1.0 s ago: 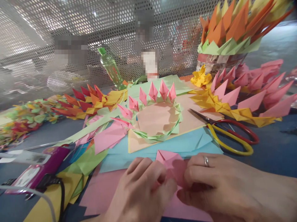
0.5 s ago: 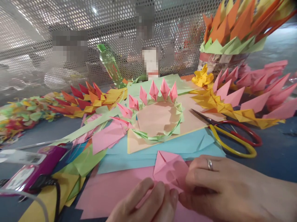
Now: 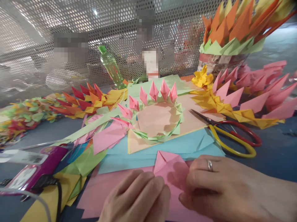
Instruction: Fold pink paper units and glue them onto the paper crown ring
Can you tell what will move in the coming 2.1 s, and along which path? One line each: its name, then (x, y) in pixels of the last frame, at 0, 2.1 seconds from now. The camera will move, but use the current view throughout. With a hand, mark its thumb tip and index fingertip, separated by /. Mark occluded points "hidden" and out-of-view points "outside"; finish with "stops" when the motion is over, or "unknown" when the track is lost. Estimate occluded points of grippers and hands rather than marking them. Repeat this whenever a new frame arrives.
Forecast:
left hand: (154, 184)/(168, 186) (166, 181)/(171, 188)
right hand: (185, 191)/(190, 205) (188, 207)/(189, 206)

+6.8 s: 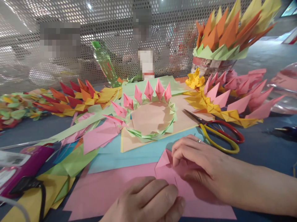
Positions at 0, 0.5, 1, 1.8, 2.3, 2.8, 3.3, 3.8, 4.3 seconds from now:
pink folded paper unit: (170, 170) (171, 169) (174, 172) (175, 178) (174, 176) stops
right hand: (181, 173)/(180, 172) (179, 178)/(180, 171) (213, 185)/(184, 189) (188, 199)/(189, 203) (181, 189)/(191, 193) (179, 188)/(191, 187) (178, 187)/(188, 182) (176, 179)/(186, 171) (179, 171)/(187, 172)

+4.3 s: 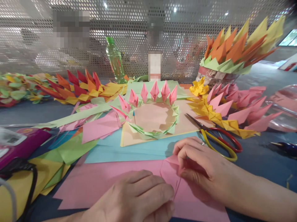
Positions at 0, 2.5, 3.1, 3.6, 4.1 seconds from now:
pink folded paper unit: (173, 173) (171, 186) (172, 188) (171, 187) (170, 185)
left hand: (169, 195)/(173, 202) (166, 192)/(169, 209) (155, 191)/(159, 205) (155, 189)/(159, 201) (156, 189)/(160, 202)
right hand: (178, 171)/(185, 173) (182, 218)/outside outside outside (189, 214)/(176, 215)

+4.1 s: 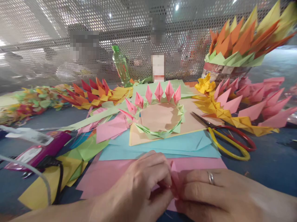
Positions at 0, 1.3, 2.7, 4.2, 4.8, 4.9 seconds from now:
pink folded paper unit: (177, 182) (174, 180) (170, 178) (181, 190) (178, 172) (178, 169)
left hand: (163, 185)/(167, 197) (149, 170)/(169, 155) (161, 168)/(177, 170) (185, 181)/(172, 183) (179, 167)/(164, 174) (179, 174)/(165, 179)
right hand: (194, 208)/(183, 211) (184, 198)/(183, 213) (192, 179)/(183, 186) (181, 181)/(180, 188) (184, 181)/(185, 175) (184, 177)/(186, 178)

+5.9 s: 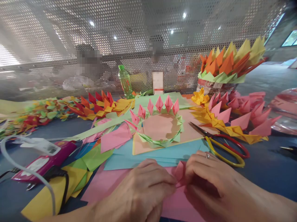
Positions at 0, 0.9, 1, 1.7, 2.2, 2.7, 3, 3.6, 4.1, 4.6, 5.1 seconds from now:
left hand: (162, 187)/(186, 189) (159, 189)/(176, 199) (158, 189)/(177, 201) (169, 212)/(186, 198) (173, 205)/(180, 196) (170, 204)/(181, 195) (169, 205)/(181, 200) (170, 195)/(183, 195) (169, 197)/(183, 197) (167, 197)/(180, 195) (167, 202)/(180, 196)
right hand: (189, 183)/(188, 188) (186, 186)/(197, 196) (186, 184)/(196, 193) (189, 181)/(195, 191) (188, 180)/(194, 191) (186, 191)/(181, 185) (183, 187)/(190, 198) (183, 182)/(191, 193) (184, 183)/(190, 194) (182, 183)/(180, 190) (183, 184)/(188, 193)

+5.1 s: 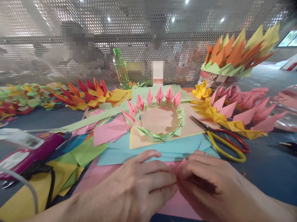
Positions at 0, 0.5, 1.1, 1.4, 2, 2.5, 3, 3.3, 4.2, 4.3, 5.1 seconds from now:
pink folded paper unit: (180, 172) (180, 173) (183, 172) (183, 171) (184, 171) (184, 171) (184, 170) (183, 171) (184, 172) (184, 173) (177, 183)
left hand: (169, 200)/(182, 192) (171, 205)/(184, 194) (180, 212)/(190, 195) (174, 189)/(186, 195) (171, 199)/(176, 197) (174, 201)/(180, 194) (180, 200)/(186, 193) (176, 202)/(177, 195) (177, 194)/(181, 181) (178, 199)/(181, 184) (173, 192)/(172, 193)
right hand: (184, 179)/(189, 189) (186, 178)/(181, 177) (192, 175)/(179, 157) (196, 173)/(179, 159) (193, 165)/(190, 171) (188, 174)/(196, 183) (187, 174)/(194, 181) (186, 179)/(191, 179) (200, 172)/(190, 172) (204, 168)/(194, 168) (198, 191)/(191, 187)

